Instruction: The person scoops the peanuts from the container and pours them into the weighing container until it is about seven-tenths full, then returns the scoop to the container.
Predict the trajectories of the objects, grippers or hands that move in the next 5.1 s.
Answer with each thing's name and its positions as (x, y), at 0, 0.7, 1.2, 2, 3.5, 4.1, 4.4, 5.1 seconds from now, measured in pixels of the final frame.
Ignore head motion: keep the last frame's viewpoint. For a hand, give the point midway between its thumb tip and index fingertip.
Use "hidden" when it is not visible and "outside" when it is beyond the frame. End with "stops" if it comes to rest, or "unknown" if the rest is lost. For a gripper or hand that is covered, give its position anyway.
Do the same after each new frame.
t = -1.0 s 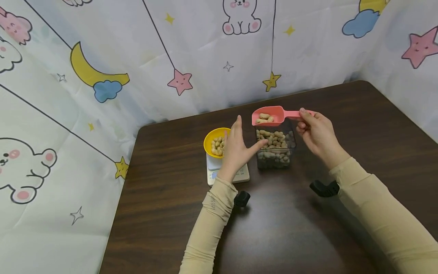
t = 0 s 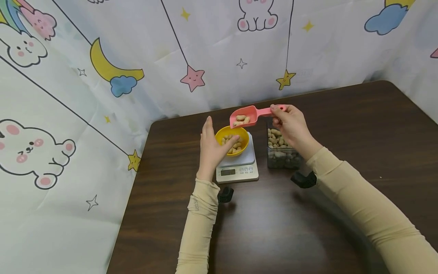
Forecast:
pink plastic scoop: (251, 115) (247, 123) (246, 126) (249, 125) (300, 107) (299, 119) (297, 124) (298, 126)
scoopful of peanuts: (242, 120) (239, 129) (235, 135) hidden hidden hidden hidden hidden
left hand: (225, 126) (229, 138) unknown
right hand: (277, 107) (269, 114) (265, 116) (268, 112) (333, 92) (320, 104) (312, 109) (298, 119)

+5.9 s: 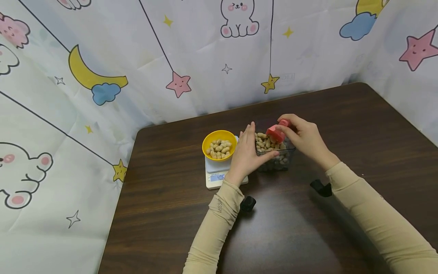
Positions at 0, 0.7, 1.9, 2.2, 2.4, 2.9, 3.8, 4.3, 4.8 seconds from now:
right hand: (281, 125) (290, 118) (287, 119) (290, 124) (291, 125) (287, 124) (290, 125) stops

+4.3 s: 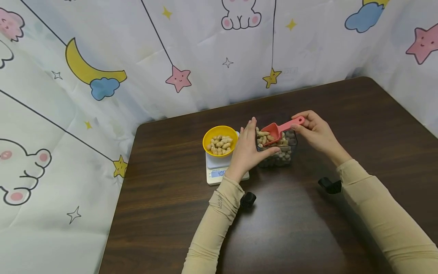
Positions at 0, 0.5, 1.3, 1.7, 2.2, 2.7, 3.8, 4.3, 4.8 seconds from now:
pink plastic scoop: (276, 131) (277, 132) (278, 131) (278, 130) (275, 125) (275, 125) (281, 125) (278, 117) (266, 112)
scoopful of peanuts: (264, 137) (264, 138) (265, 138) (266, 138) (262, 129) (263, 130) (265, 128) (262, 121) (250, 116)
right hand: (295, 122) (293, 122) (298, 119) (298, 119) (297, 117) (298, 116) (306, 115) (305, 108) (294, 100)

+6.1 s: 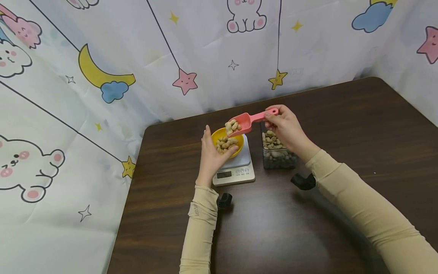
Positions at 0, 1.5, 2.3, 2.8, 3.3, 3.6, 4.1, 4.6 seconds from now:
pink plastic scoop: (245, 122) (244, 125) (267, 106) (288, 107) (287, 120) (281, 128) (279, 133) (279, 132)
left hand: (223, 135) (225, 141) (239, 129) (259, 129) (268, 133) stops
right hand: (267, 111) (263, 113) (293, 93) (317, 93) (312, 107) (302, 115) (297, 120) (300, 121)

